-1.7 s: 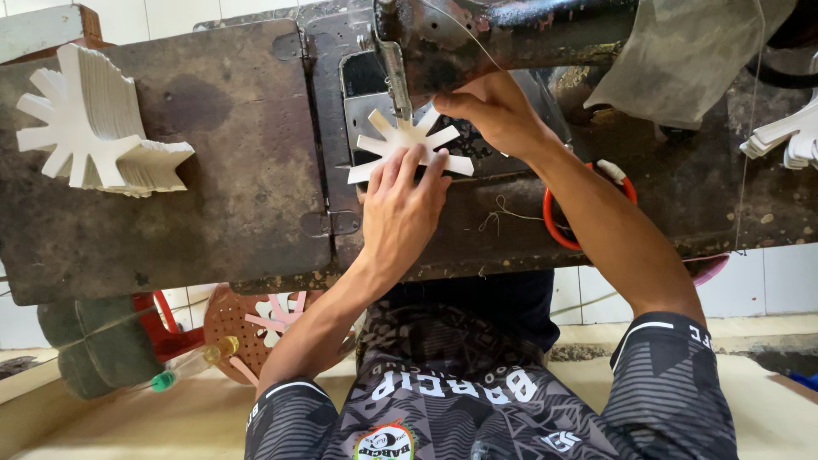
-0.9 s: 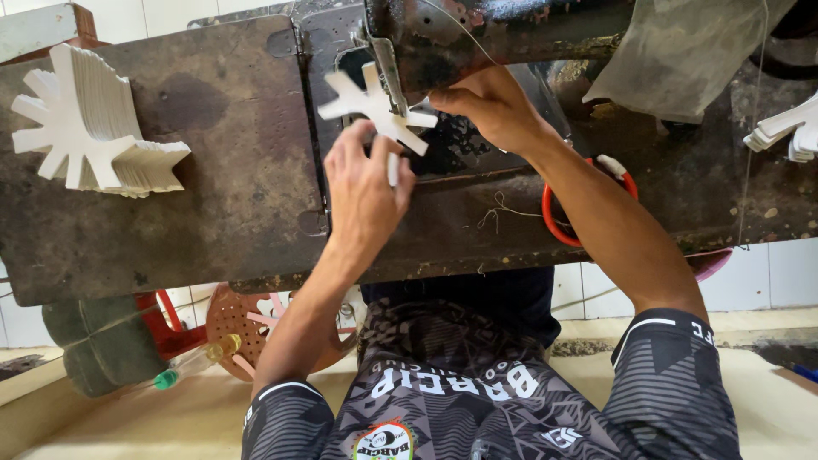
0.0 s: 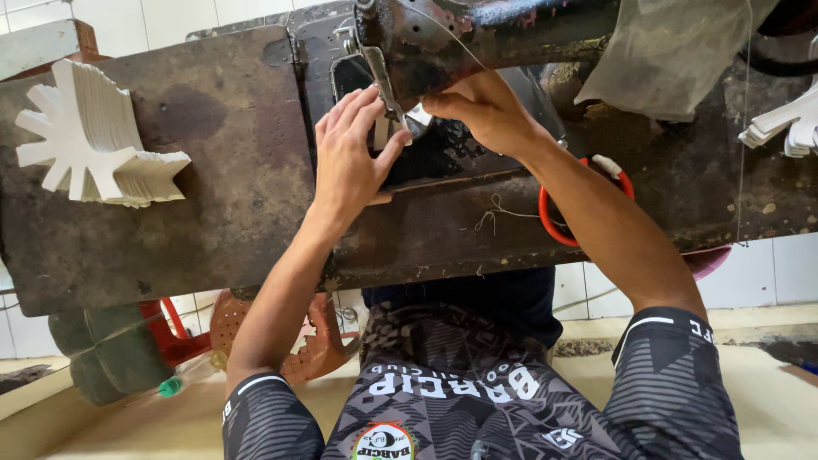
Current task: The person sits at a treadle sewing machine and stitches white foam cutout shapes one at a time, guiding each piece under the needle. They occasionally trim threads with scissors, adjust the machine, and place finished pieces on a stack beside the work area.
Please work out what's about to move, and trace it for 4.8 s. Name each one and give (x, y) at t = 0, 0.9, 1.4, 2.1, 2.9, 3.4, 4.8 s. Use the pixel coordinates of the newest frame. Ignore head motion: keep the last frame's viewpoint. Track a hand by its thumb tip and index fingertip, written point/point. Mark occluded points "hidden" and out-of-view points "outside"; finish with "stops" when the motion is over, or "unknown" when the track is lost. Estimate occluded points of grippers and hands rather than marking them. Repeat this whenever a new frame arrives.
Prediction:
white fan-shaped foam cutout: (389, 112) (381, 109) (394, 151) (406, 148) (401, 133) (377, 115) (378, 111)
left hand: (405, 135)/(385, 99) (395, 128)/(392, 94) (430, 193)/(397, 157) (406, 178)/(404, 157) (402, 174)/(403, 141) (355, 124)/(352, 108) (396, 129)/(391, 95)
right hand: (428, 108)/(411, 81) (426, 109)/(413, 89) (437, 104)/(461, 114) (434, 105)/(430, 99) (433, 106)/(420, 94) (438, 105)/(446, 122) (426, 104)/(420, 98)

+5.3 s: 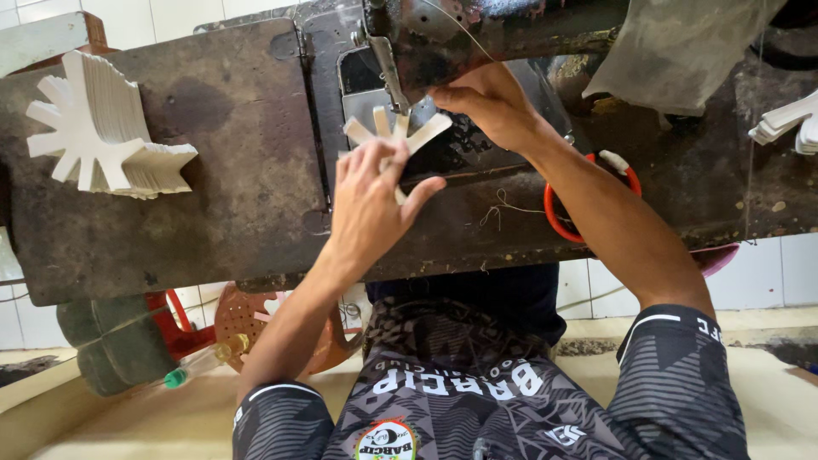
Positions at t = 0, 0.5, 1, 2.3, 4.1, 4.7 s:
white fan-shaped foam cutout: (396, 143) (400, 141) (401, 133) (378, 96) (357, 18) (368, 20)
white fan-shaped foam cutout: (80, 134) (80, 134) (80, 134) (80, 134) (80, 134) (100, 124)
left hand: (440, 183)/(403, 145) (414, 171)/(403, 149) (418, 163)/(408, 140) (402, 124)/(377, 98) (371, 51)/(351, 11) (116, 56)/(89, 50)
right hand: (439, 98)/(442, 101) (437, 96)/(433, 97) (438, 98)/(459, 112) (433, 98)/(418, 86) unknown

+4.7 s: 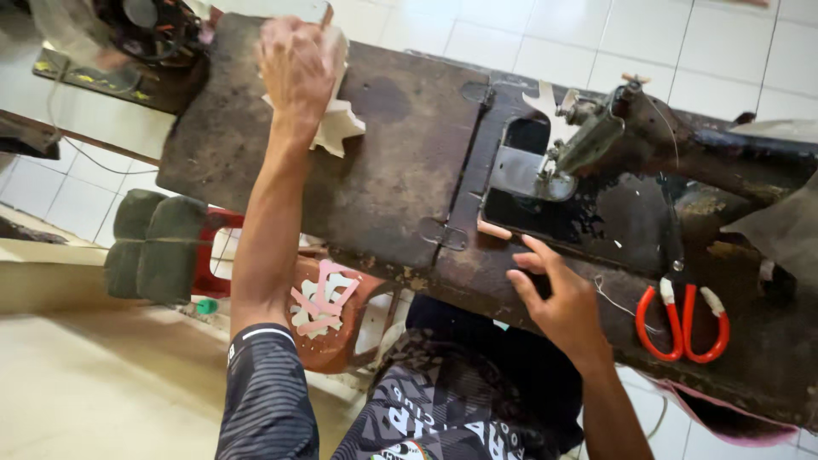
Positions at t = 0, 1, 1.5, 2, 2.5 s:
white fan-shaped foam cutout: (307, 79) (520, 235) (522, 235) (523, 227) (524, 214)
left hand: (332, 41)/(317, 29) (511, 213)/(522, 197) (519, 215)/(522, 189) (519, 244)/(516, 191) (516, 231)/(518, 186)
right hand: (516, 274)/(533, 238) (567, 173)/(574, 159) (558, 189)/(561, 190) (541, 218)/(534, 198) (541, 220)/(533, 195)

